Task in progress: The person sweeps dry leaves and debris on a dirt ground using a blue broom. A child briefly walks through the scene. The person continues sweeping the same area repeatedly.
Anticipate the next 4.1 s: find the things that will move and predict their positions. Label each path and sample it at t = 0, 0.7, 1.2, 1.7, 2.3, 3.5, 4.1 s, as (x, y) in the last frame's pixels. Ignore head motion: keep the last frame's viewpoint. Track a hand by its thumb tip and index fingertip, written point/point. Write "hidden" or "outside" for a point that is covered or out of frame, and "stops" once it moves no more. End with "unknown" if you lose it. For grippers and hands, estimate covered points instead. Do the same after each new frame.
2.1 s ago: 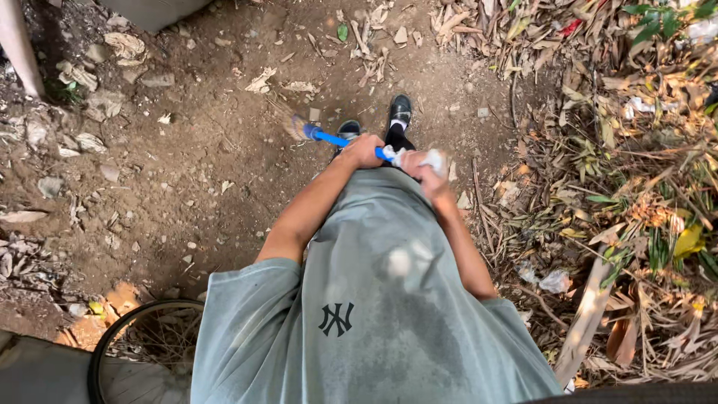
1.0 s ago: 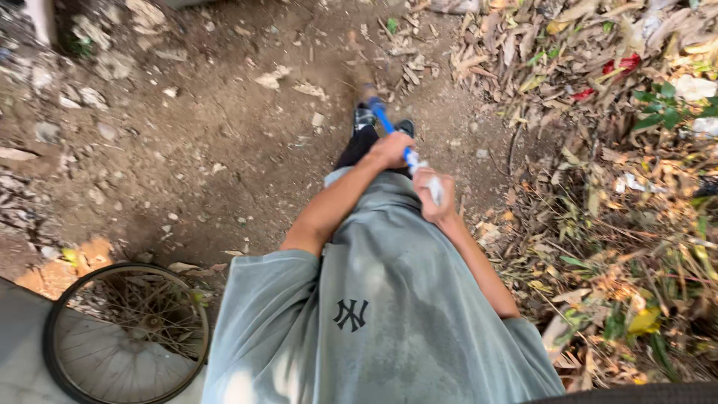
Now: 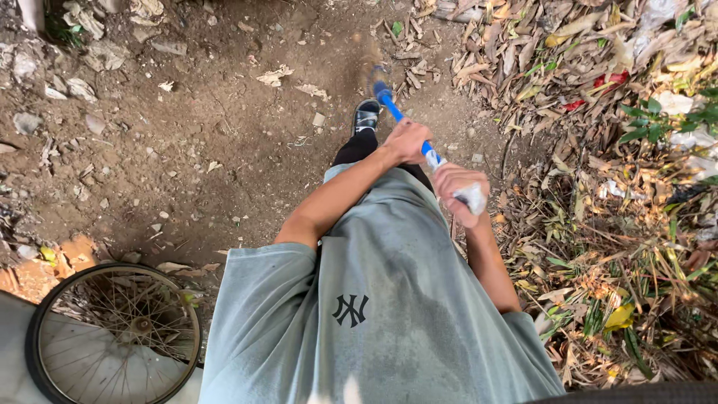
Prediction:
blue-handled broom: (402, 119) (429, 119) (440, 92) (550, 53) (553, 80) (537, 21) (549, 27)
left hand: (427, 153)/(421, 148) (437, 150)/(430, 148) (441, 123)/(438, 120) (534, 88)/(538, 84) (529, 130)/(534, 125) (507, 69)/(504, 66) (525, 71)/(538, 61)
right hand: (449, 203)/(452, 200) (450, 188)/(451, 190) (483, 147)/(483, 151) (615, 139)/(607, 147) (637, 161)/(627, 168) (598, 80)/(588, 92) (606, 91)/(596, 102)

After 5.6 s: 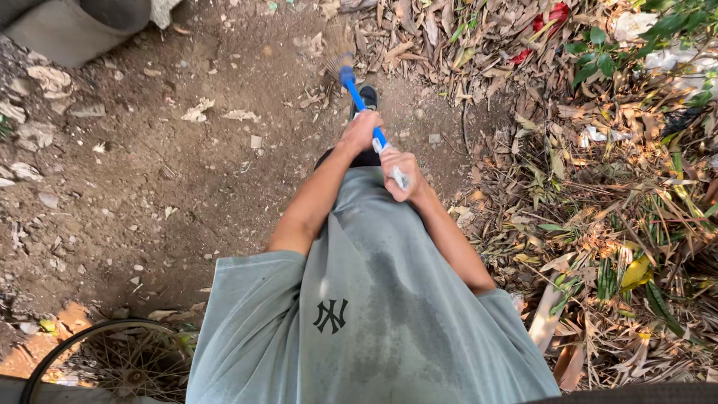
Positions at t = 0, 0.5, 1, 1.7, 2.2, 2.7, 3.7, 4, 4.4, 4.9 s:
blue-handled broom: (361, 109) (359, 205) (326, 241) (379, 218) (378, 189) (434, 157) (469, 119) (448, 103) (518, 97) (447, 171)
left hand: (383, 131)/(377, 131) (390, 213)/(384, 205) (356, 231)/(351, 227) (400, 215)/(393, 214) (394, 190)/(392, 188) (447, 166)/(447, 164) (490, 139)/(483, 141) (457, 120)/(450, 122) (535, 141)/(515, 143) (483, 161)/(471, 171)
right hand: (387, 183)/(394, 181) (403, 279)/(406, 278) (363, 296)/(366, 294) (400, 288)/(403, 287) (419, 239)/(422, 239) (503, 209)/(503, 209) (564, 181)/(552, 190) (475, 164)/(478, 164) (564, 216)/(562, 221) (516, 221)/(527, 220)

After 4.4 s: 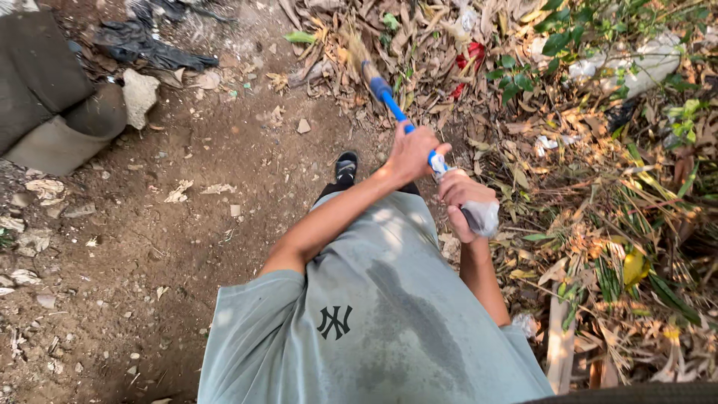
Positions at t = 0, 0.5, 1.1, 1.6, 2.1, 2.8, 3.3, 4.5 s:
blue-handled broom: (403, 120) (374, 194) (348, 274) (276, 375) (202, 397) outside outside outside
left hand: (444, 153)/(429, 159) (414, 180)/(408, 192) (370, 236)/(373, 243) (295, 324)/(305, 330) (223, 343)/(234, 346) (47, 386)/(57, 387) outside outside
right hand: (448, 207)/(453, 212) (426, 222)/(440, 220) (388, 295)/(394, 291) outside/(317, 396) outside outside outside outside

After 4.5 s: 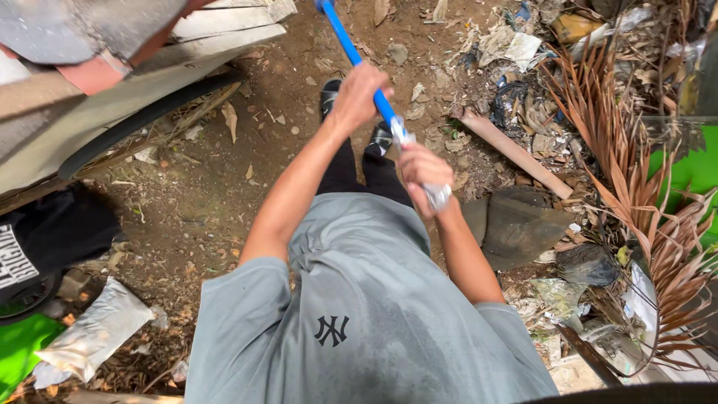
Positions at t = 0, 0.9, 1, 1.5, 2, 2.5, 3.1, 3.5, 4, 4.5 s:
blue-handled broom: (359, 65) (351, 58) (343, 32) (336, 31) (381, 87) (348, 79) (324, 134) (314, 167) (292, 163) (302, 208)
left hand: (390, 94)/(379, 90) (393, 116)/(391, 112) (379, 91)/(382, 88) (362, 67)/(356, 67) (406, 164)/(388, 155) (342, 130)/(337, 123) (316, 170)/(319, 166) (299, 190)/(297, 183) (293, 186)/(288, 181) (281, 221)/(283, 218)
right hand: (408, 182)/(412, 185) (408, 150)/(410, 160) (402, 127)/(401, 138) (369, 72)/(367, 87) (403, 213)/(399, 211) (318, 149)/(320, 156) (290, 225)/(292, 217) (259, 222)/(258, 226) (241, 250)/(245, 244) (239, 251)/(238, 255)

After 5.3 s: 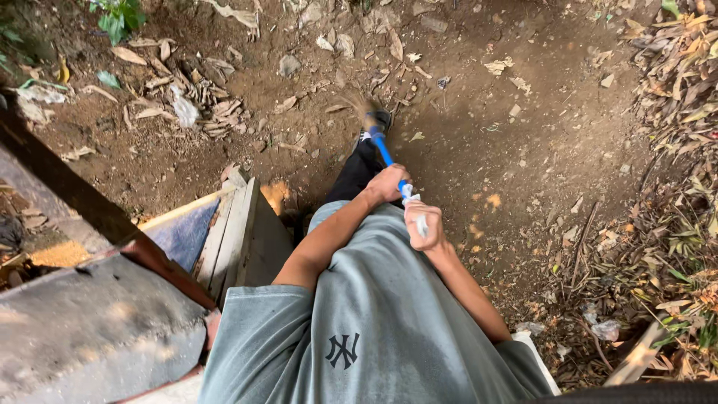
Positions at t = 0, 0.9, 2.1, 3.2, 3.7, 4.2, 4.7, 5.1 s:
blue-handled broom: (387, 158) (398, 130) (372, 209) (381, 214) (452, 203) (460, 151) (513, 128) (500, 118)
left hand: (406, 188)/(404, 185) (418, 164)/(412, 165) (405, 219)/(404, 214) (406, 220)/(402, 218) (462, 222)/(452, 221) (468, 175)/(465, 171) (514, 163)/(509, 162) (493, 146)/(488, 145)
right hand: (408, 220)/(412, 224) (408, 194)/(411, 199) (427, 283)/(432, 281) (435, 272)/(436, 274) (466, 280)/(469, 282) (492, 208)/(492, 212) (584, 201)/(580, 206) (535, 171)/(534, 176)

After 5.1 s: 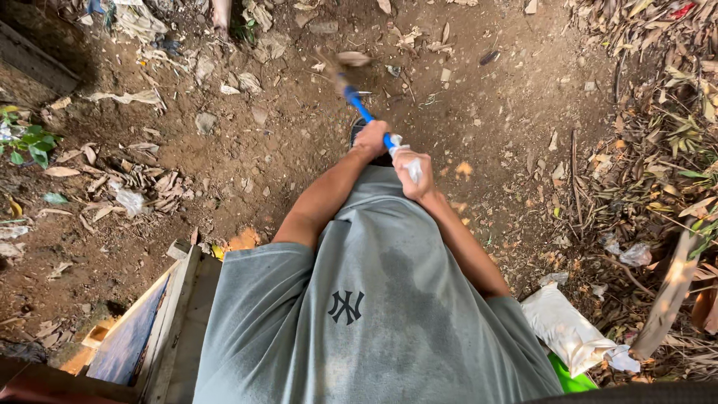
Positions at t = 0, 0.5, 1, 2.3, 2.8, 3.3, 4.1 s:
blue-handled broom: (369, 119) (339, 123) (384, 110) (405, 191) (440, 203) (430, 173) (444, 105)
left hand: (392, 141)/(388, 140) (375, 141)/(372, 143) (408, 138)/(398, 138) (426, 195)/(426, 185) (453, 213)/(457, 202) (444, 184)/(442, 181) (455, 120)/(454, 117)
right hand: (399, 169)/(403, 172) (410, 166)/(415, 166) (397, 182)/(403, 183) (470, 223)/(470, 224) (489, 256)/(490, 256) (484, 220)/(487, 221) (495, 142)/(500, 144)

